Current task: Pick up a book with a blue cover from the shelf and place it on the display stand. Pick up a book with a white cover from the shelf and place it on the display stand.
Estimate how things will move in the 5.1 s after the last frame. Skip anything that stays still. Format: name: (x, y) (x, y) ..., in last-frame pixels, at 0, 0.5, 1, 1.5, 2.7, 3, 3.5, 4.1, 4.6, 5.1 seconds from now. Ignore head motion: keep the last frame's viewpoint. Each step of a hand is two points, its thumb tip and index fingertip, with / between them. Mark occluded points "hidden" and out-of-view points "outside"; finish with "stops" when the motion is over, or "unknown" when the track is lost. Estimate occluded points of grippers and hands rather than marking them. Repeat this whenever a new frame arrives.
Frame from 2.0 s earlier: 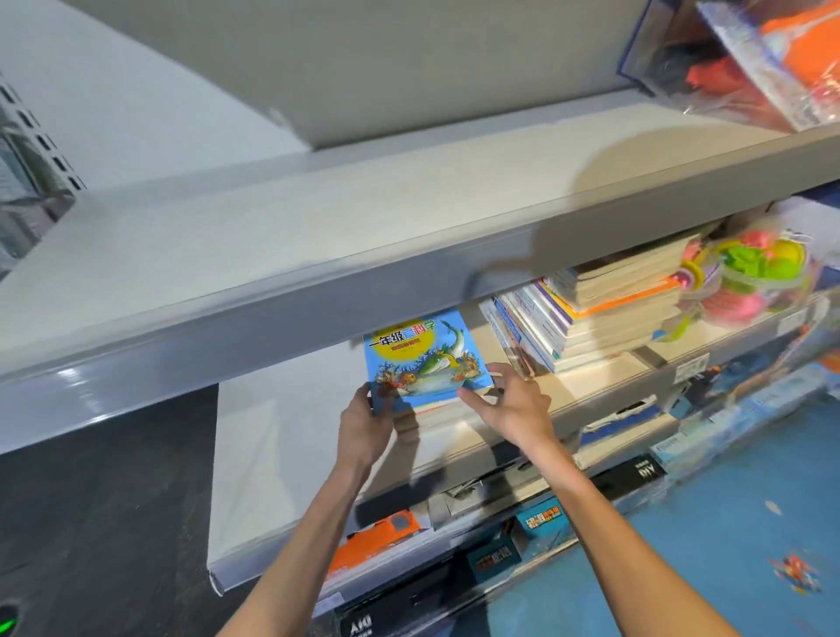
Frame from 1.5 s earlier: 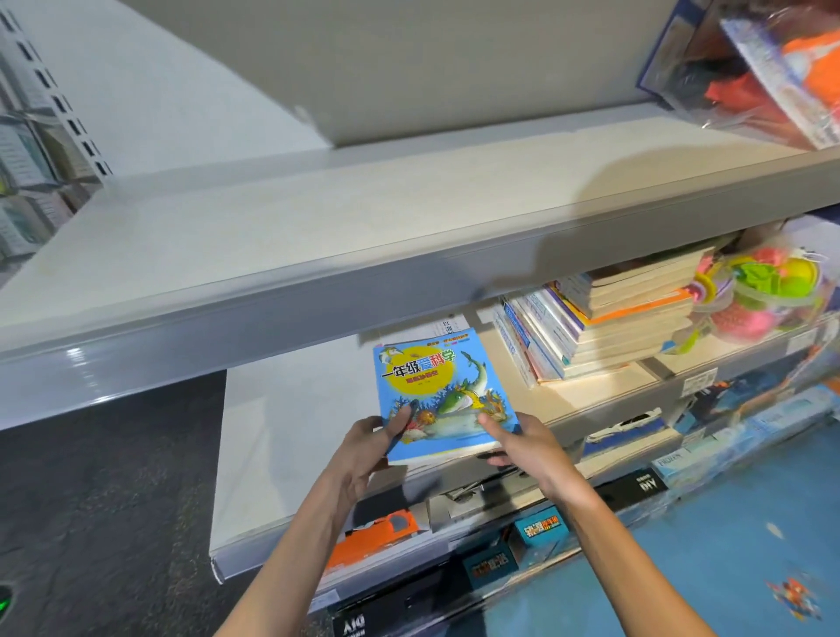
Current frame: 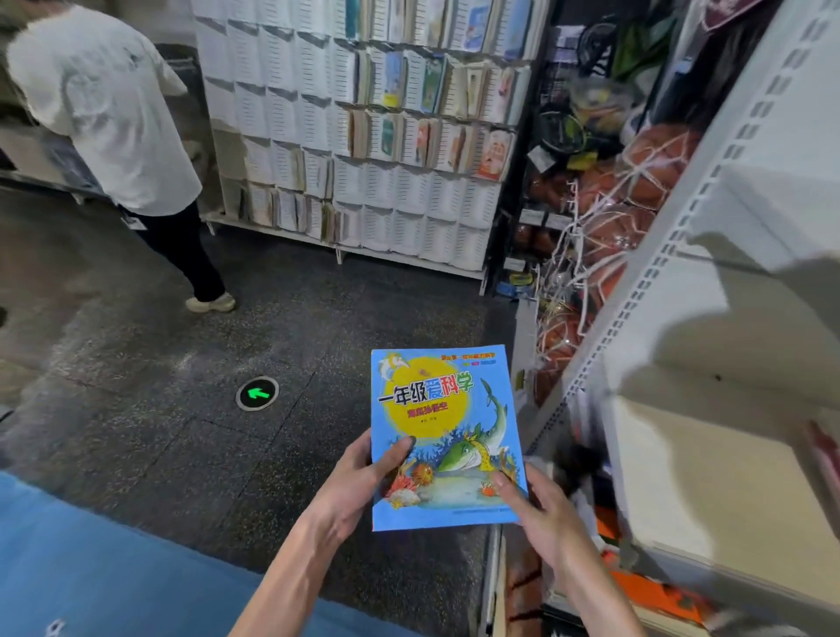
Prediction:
stack of books with blue cover: (445, 436) (379, 298) (352, 207) (345, 160) (343, 144) (346, 157) (351, 176) (356, 175) (349, 164) (349, 164)
left hand: (409, 444)/(413, 430) (354, 304)/(356, 298) (333, 212)/(334, 211) (330, 166)/(332, 166) (334, 155)/(335, 154) (342, 161)/(341, 164) (349, 178)/(354, 178) (353, 175)/(356, 177) (353, 146)/(353, 150) (381, 139)/(384, 142)
right hand: (497, 470)/(500, 457) (410, 316)/(412, 314) (376, 221)/(371, 221) (358, 161)/(359, 163) (347, 138)/(350, 139) (349, 152)/(351, 155) (354, 174)/(358, 179) (357, 173)/(367, 177) (372, 148)/(378, 151) (388, 139)/(399, 141)

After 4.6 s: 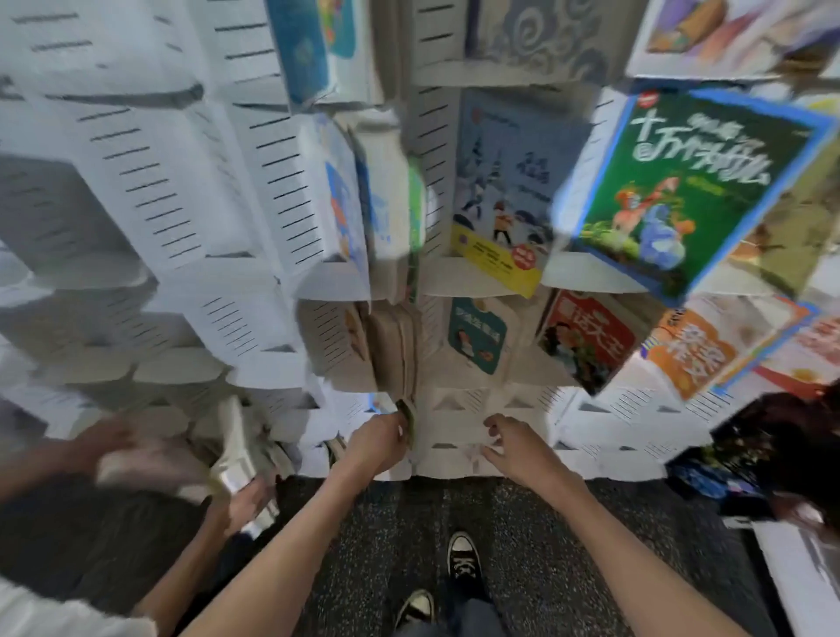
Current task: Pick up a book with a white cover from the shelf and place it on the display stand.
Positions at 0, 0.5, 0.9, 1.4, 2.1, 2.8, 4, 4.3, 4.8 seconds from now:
left hand: (403, 430)/(404, 431) (592, 576)/(589, 555) outside unknown
right hand: (478, 447)/(486, 425) outside outside unknown

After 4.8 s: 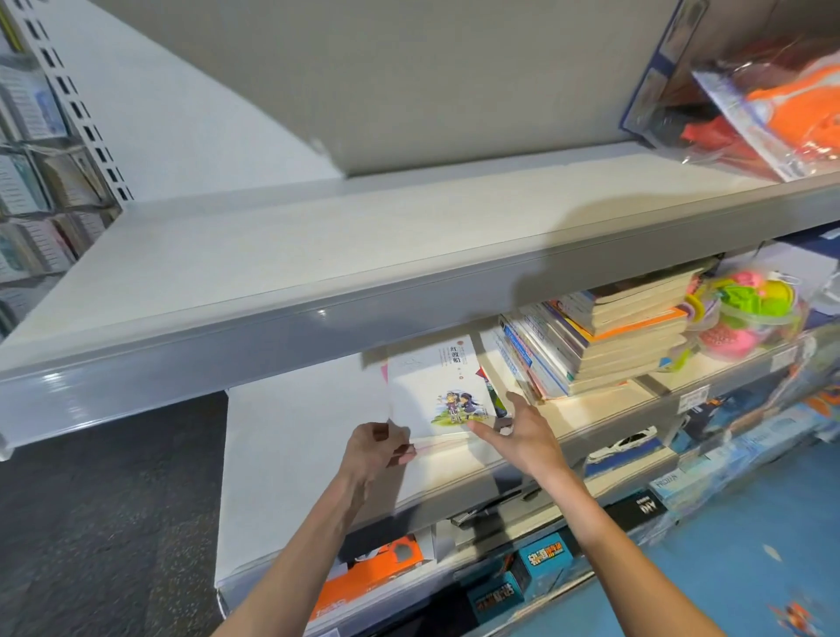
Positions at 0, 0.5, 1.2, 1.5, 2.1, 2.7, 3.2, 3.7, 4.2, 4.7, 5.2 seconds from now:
stack of books with white cover: (438, 390) (441, 411) (435, 447) (397, 487) (140, 611) outside outside outside outside outside (7, 292)
left hand: (408, 435)/(405, 441) (393, 457)/(390, 458) (422, 463)/(417, 453) (380, 514)/(374, 480) outside/(70, 629) outside outside outside outside outside outside/(0, 299)
right hand: (466, 419)/(509, 393) (471, 457)/(497, 429) (483, 478)/(490, 482) (441, 503)/(439, 481) (132, 629)/(189, 567) outside outside outside outside outside (4, 279)/(6, 277)

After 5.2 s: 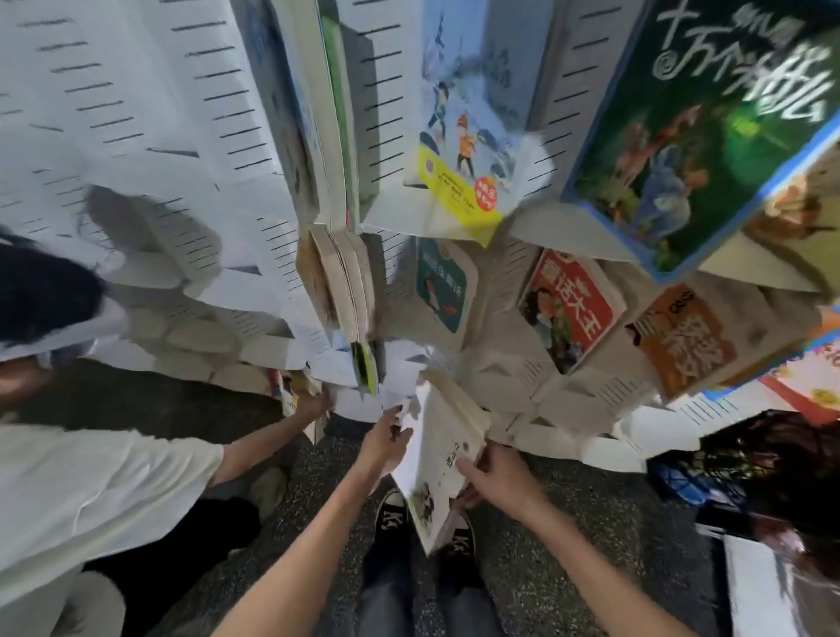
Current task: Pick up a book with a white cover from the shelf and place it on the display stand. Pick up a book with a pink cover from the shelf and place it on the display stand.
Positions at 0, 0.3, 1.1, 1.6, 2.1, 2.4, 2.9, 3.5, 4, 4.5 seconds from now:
stack of books with white cover: (438, 453) (439, 409) (444, 378) stops
left hand: (409, 428)/(403, 411) (422, 406)/(429, 390) (432, 375)/(437, 353) (438, 382)/(444, 360) (489, 403)/(484, 400) (585, 520)/(578, 494) outside unknown
right hand: (458, 462)/(461, 453) (439, 407)/(447, 409) (450, 370)/(456, 368) (460, 398)/(478, 381) (552, 452)/(560, 439) (673, 635)/(694, 603) unknown

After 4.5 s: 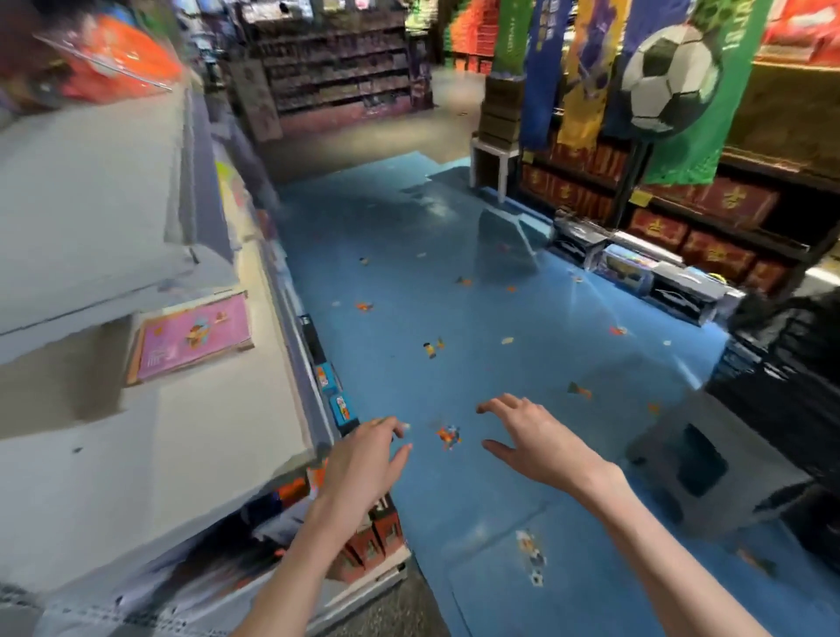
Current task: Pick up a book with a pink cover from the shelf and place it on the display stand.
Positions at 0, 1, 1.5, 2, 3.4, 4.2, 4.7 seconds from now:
stack of books with pink cover: (192, 336) (192, 336) (201, 328) (203, 329) (370, 587) outside hidden
left hand: (412, 441)/(405, 431) (284, 310)/(281, 315) (242, 325)/(247, 335) (245, 317)/(248, 327) (418, 555)/(388, 590) outside unknown
right hand: (483, 438)/(480, 407) (294, 297)/(275, 291) (246, 290)/(236, 286) (228, 285)/(248, 300) (372, 468)/(371, 472) outside unknown

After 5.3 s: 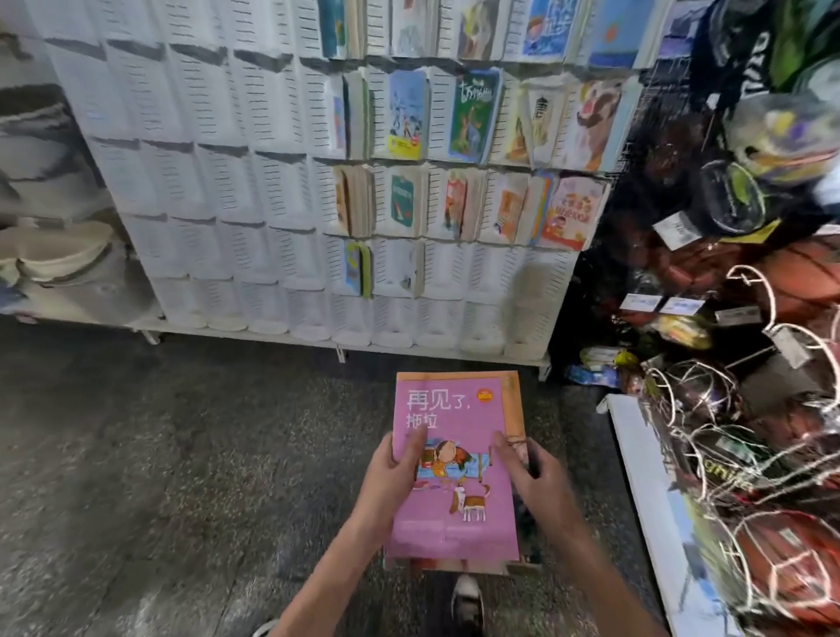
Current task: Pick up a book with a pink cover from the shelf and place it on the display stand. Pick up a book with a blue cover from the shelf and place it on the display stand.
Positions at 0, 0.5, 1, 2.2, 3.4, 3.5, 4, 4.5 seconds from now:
stack of books with pink cover: (457, 469) (475, 303) (455, 261) (453, 261) (452, 260) (452, 260) (452, 260) hidden
left hand: (425, 429)/(426, 436) (456, 284)/(454, 279) (442, 251)/(442, 240) (447, 262)/(451, 258) (462, 230)/(462, 237) (465, 229)/(463, 235) (541, 243)/(536, 247) (687, 438)/(684, 434)
right hand: (497, 441)/(490, 447) (499, 291)/(500, 285) (468, 252)/(470, 249) (458, 251)/(460, 250) (506, 238)/(512, 243) (512, 241)/(518, 244) (574, 273)/(587, 279) (714, 537)/(745, 566)

